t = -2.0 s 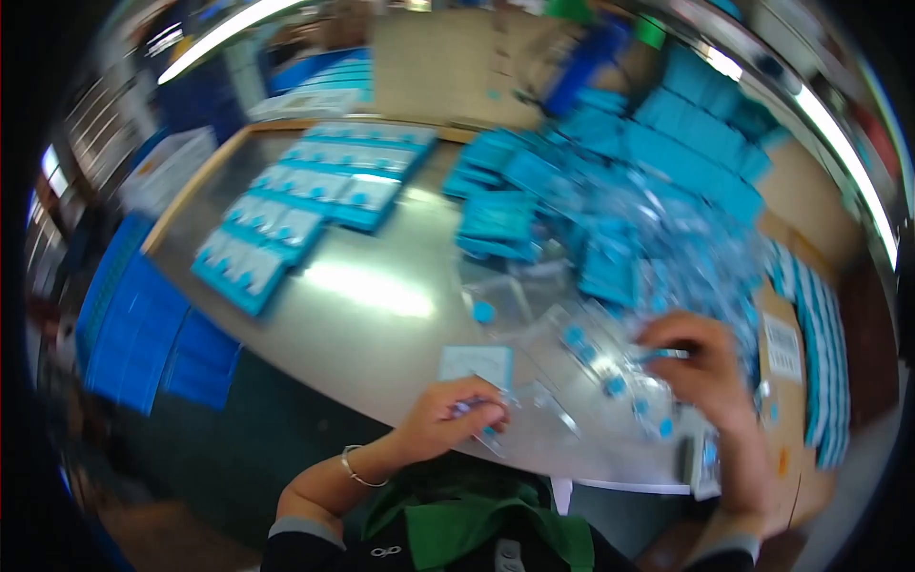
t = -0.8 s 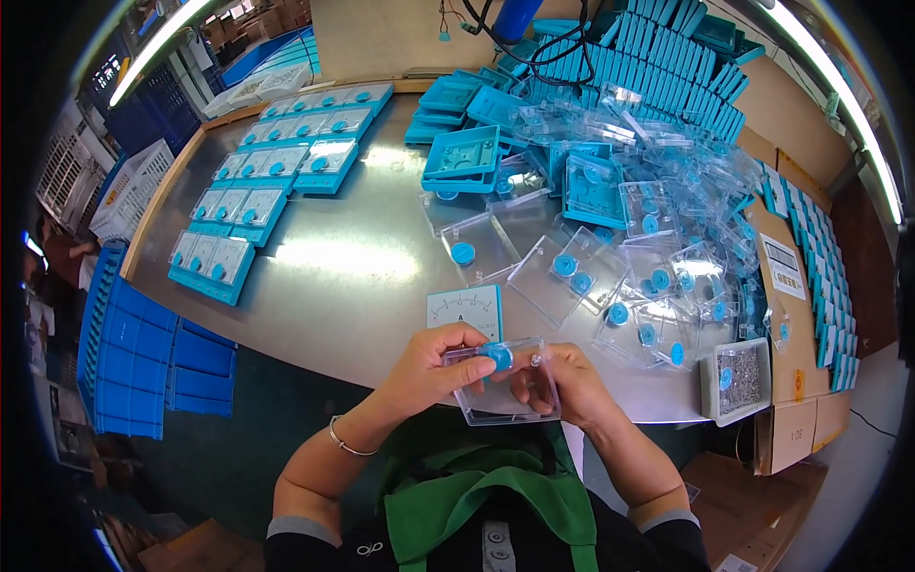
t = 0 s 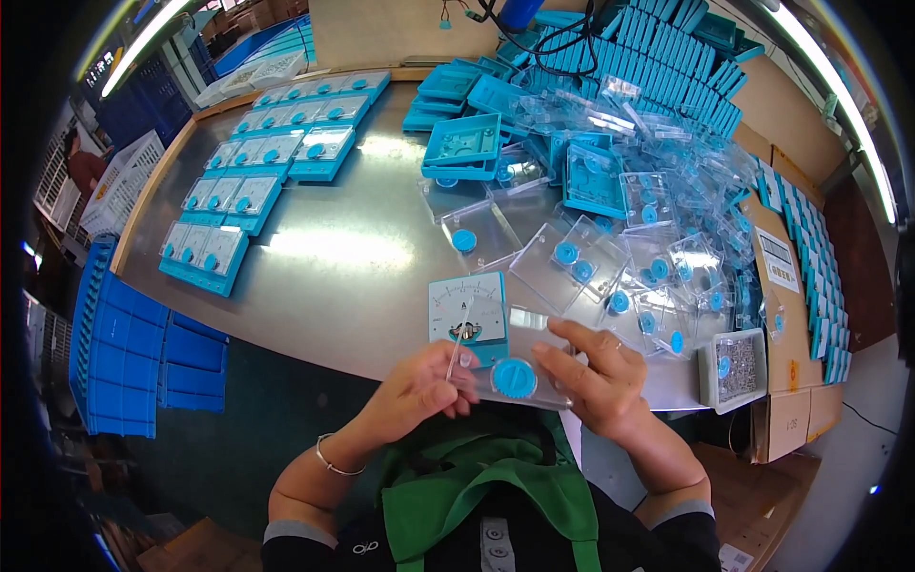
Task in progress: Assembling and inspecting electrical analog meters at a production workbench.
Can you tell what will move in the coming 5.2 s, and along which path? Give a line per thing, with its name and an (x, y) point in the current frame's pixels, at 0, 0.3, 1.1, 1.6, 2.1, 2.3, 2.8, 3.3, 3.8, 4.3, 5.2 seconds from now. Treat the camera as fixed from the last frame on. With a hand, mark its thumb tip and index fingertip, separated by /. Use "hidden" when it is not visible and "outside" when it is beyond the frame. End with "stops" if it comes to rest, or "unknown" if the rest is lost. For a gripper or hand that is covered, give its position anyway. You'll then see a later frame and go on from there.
blue ammeter panel with white dial: (467, 317) (467, 317) (467, 317) (460, 317) (481, 340) (493, 339) (477, 348) (477, 343) (484, 339) (483, 338) (502, 339)
clear cover with blue knob: (512, 357) (502, 335) (513, 340) (504, 323) (513, 300) (496, 315) (510, 294) (517, 308) (513, 299) (497, 318) (506, 335)
small dark screwdriver: hidden hidden hidden (564, 393) (585, 341) (563, 325) (573, 369) (578, 369) (583, 360) (559, 330) hidden
left hand: (455, 397)/(467, 358) (465, 360)/(480, 369) (465, 365)/(481, 370) (431, 357)/(425, 310) (445, 365)/(448, 330) (452, 358)/(462, 326) (443, 361)/(462, 327) (489, 378)/(452, 316) (482, 374)/(468, 322) (475, 380)/(487, 345) (477, 371)/(493, 344)
right hand: (555, 371)/(542, 349) (562, 359)/(549, 317) (525, 375)/(527, 313) (542, 351)/(523, 303) (546, 351)/(541, 283) (525, 357)/(516, 279) (547, 330)/(540, 275) (548, 343)/(541, 286) (542, 344)/(548, 276) (522, 359)/(520, 283) (545, 365)/(560, 299)

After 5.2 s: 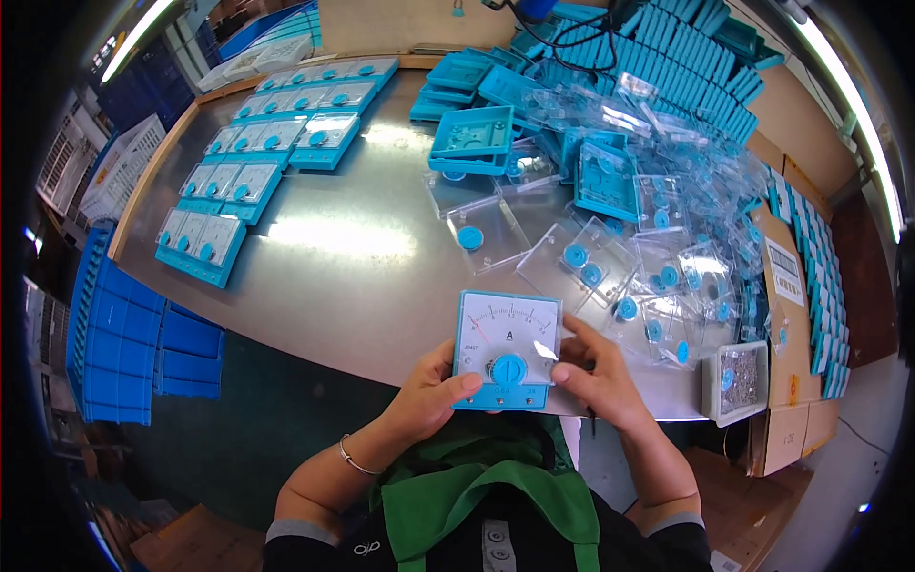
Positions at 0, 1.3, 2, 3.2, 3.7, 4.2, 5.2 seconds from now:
blue ammeter panel with white dial: (506, 350) (518, 372) (534, 379) (484, 296) (377, 334) (326, 339) (377, 330)
clear cover with blue knob: (508, 339) (521, 358) (537, 366) (455, 290) (339, 324) (286, 340) (361, 328)
blue plastic back case: (472, 133) (472, 133) (472, 133) (472, 133) (461, 119) (465, 305) (413, 318)
left hand: (477, 377)/(494, 348) (480, 384)/(506, 361) (494, 388)/(518, 369) (498, 338)/(431, 247) (357, 347)/(356, 271) (311, 369)/(312, 286) (416, 366)/(381, 263)
right hand: (548, 373)/(565, 302) (534, 380)/(522, 381) (534, 408)/(525, 397) (491, 358)/(510, 339) (494, 150)/(492, 137) (461, 362)/(448, 318) (431, 389)/(443, 298)

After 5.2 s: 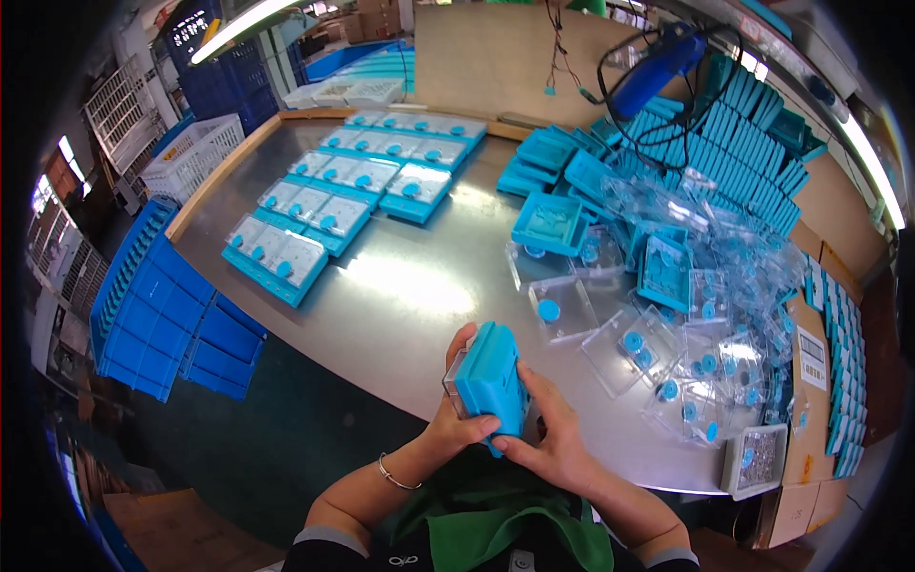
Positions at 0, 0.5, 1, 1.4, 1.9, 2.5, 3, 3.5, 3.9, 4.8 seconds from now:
blue ammeter panel with white dial: (475, 386) (401, 239) (379, 233) stops
clear cover with blue knob: (456, 382) (404, 234) (379, 226) stops
blue plastic back case: (496, 379) (401, 252) hidden hidden hidden hidden hidden hidden hidden hidden
blue ammeter panel with white dial: hidden hidden (842, 438) (835, 442) (680, 377) (586, 421) (608, 443) (566, 408) (502, 367) (535, 382)
clear cover with blue knob: (618, 353) (618, 353) (618, 353) (618, 353) (618, 353) (618, 353) (618, 353) (612, 353) (573, 389) (569, 395)
small dark screwdriver: hidden hidden hidden hidden hidden (630, 424) (644, 444) (665, 379) (656, 439) (641, 425)
left hand: (497, 422)/(473, 326) (400, 253)/(389, 223) (414, 293)/(413, 250) (452, 365)/(458, 335) (589, 393)/(620, 388) (564, 436)/(568, 420) (580, 453)/(582, 438) (535, 426)/(538, 407) (473, 386)/(478, 367) (499, 395)/(504, 381)
right hand: (499, 443)/(525, 367) (606, 429)/(615, 387) (814, 437)/(813, 439) (820, 444)/(823, 444) (686, 439)/(686, 415) (694, 370)/(682, 352) (692, 396)/(682, 390) (661, 374)/(657, 370) (614, 385)/(615, 390) (576, 432)/(581, 394)

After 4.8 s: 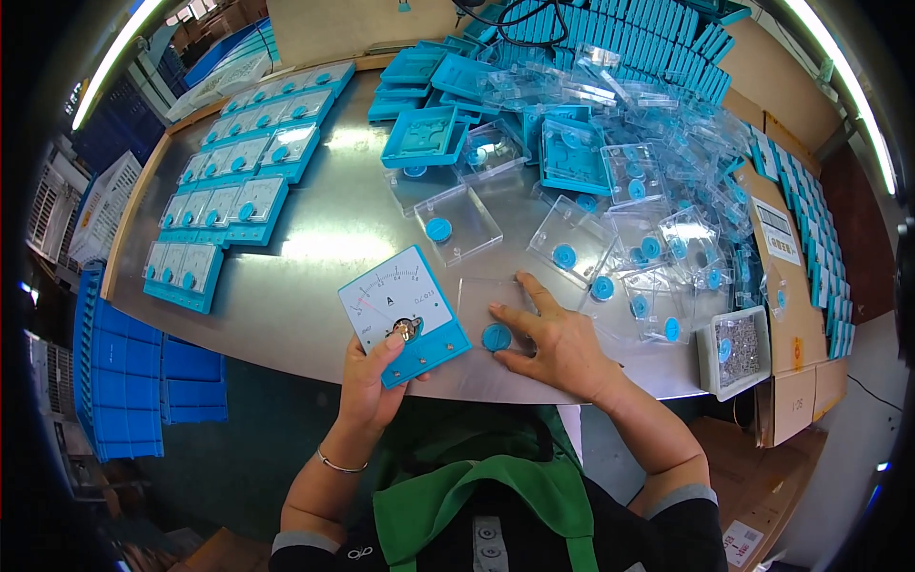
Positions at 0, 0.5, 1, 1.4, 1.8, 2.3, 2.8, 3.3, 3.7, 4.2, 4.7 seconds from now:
blue ammeter panel with white dial: (405, 316) (389, 327) (452, 347) (466, 355) (466, 354) (466, 365) (464, 365) (467, 347) (398, 327) (357, 349) (409, 339)
clear cover with blue knob: (496, 313) (512, 296) (471, 317) (480, 328) (476, 337) (485, 347) (483, 346) (475, 328) (386, 319) (351, 344) (376, 337)
blue plastic back case: (423, 136) (423, 136) (423, 136) (423, 136) (423, 136) (423, 136) (423, 136) (423, 136) (423, 136) (439, 147) (529, 319)
small dark screwdriver: (576, 334) (563, 327) (521, 326) (533, 337) hidden hidden hidden hidden hidden hidden hidden
left hand: (395, 337)/(403, 319) (379, 340)/(398, 326) (407, 327)/(459, 324) (411, 331)/(471, 333) (459, 376)/(474, 347) (449, 389)/(475, 362) (449, 388)/(476, 363) (458, 370)/(461, 322) (428, 346)/(373, 264) (371, 359)/(364, 285) (404, 359)/(390, 274)
right hand: (506, 355)/(498, 312) (525, 345)/(518, 290) (487, 362)/(470, 306) (498, 371)/(479, 318) (511, 369)/(499, 314) (490, 383)/(479, 380) (491, 381)/(481, 378) (525, 366)/(524, 378) (452, 361)/(460, 332) (463, 186)/(464, 172) (502, 277)/(502, 260)

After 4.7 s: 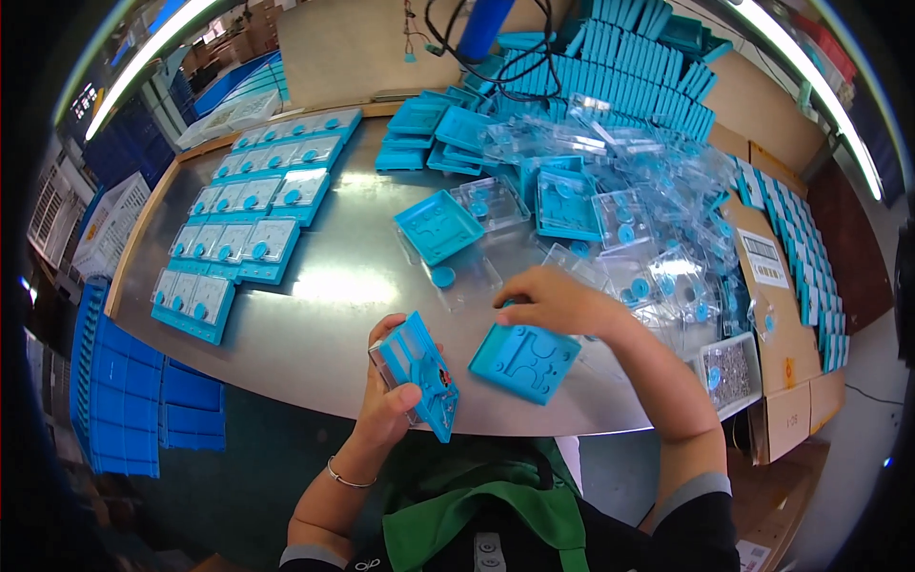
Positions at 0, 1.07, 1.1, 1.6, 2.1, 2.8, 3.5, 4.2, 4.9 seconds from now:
blue ammeter panel with white dial: (422, 375) (384, 389) (383, 389) (278, 322) (238, 296) (242, 313) stops
clear cover with blue knob: (389, 375) (370, 388) (368, 389) (278, 317) (237, 290) (240, 304) stops
blue plastic back case: (525, 357) (414, 378) (412, 378) (290, 343) hidden hidden hidden hidden hidden
blue ammeter panel with white dial: hidden hidden hidden hidden (820, 302) (802, 285) (474, 371) (509, 389) (510, 398)
small dark screwdriver: hidden hidden hidden hidden hidden hidden (574, 390) (548, 372) (570, 376)
left hand: (415, 394)/(398, 318) (425, 423)/(392, 336) (423, 422)/(390, 335) (286, 351)/(256, 306) (251, 303)/(224, 279) (331, 356)/(329, 333) (462, 380)/(481, 361) (501, 408)/(503, 381) (500, 433)/(503, 401)
right hand: (499, 321)/(499, 305) (433, 432)/(441, 345) (429, 431)/(438, 344) (522, 389)/(515, 347) (778, 292)/(778, 285) (804, 312)/(807, 312) (583, 314)/(568, 307) (583, 322)/(583, 275) (595, 301)/(597, 256)

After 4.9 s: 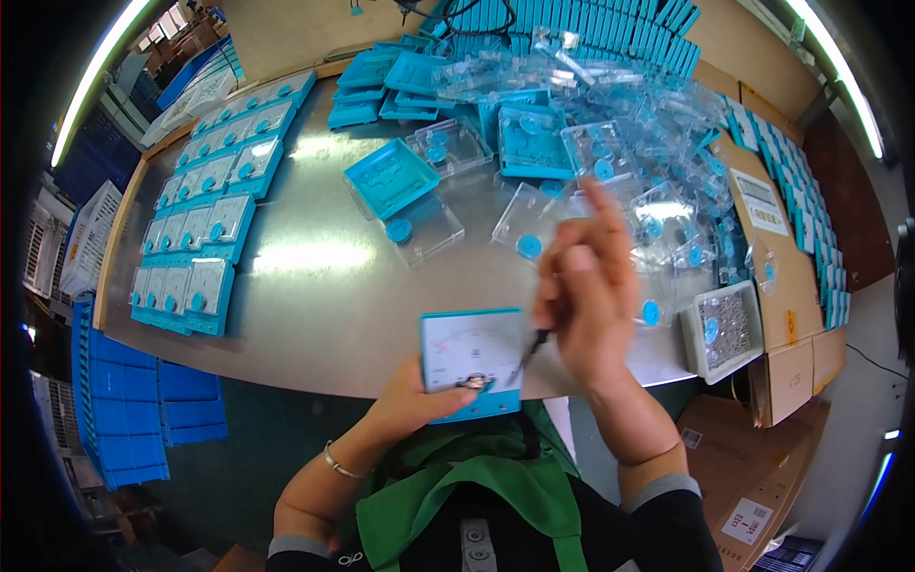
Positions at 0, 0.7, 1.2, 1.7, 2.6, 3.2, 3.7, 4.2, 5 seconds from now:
blue ammeter panel with white dial: (473, 365) (329, 329) (333, 330) (338, 334) (417, 355) (433, 362) (418, 369) (431, 375) (460, 380)
clear cover with blue knob: (530, 222) (481, 284) (446, 328) (450, 329) (438, 322) (450, 344) (446, 349) (458, 352) (479, 357)
small dark screwdriver: (540, 337) (545, 369) hidden hidden hidden hidden hidden hidden hidden
left hand: (471, 401)/(476, 363) (347, 356)/(345, 323) (343, 350)/(344, 324) (344, 351)/(346, 329) (380, 337)/(431, 329) (397, 349)/(444, 335) (428, 388)/(441, 349) (421, 393)/(449, 358) (451, 395)/(471, 363)
right hand: (566, 247)/(567, 193) (499, 308)/(498, 323) (469, 369)/(447, 329) (466, 371)/(446, 326) (460, 368)/(439, 310) (470, 394)/(447, 343) (464, 370)/(469, 340) (472, 386)/(461, 385) (478, 411)/(477, 391)

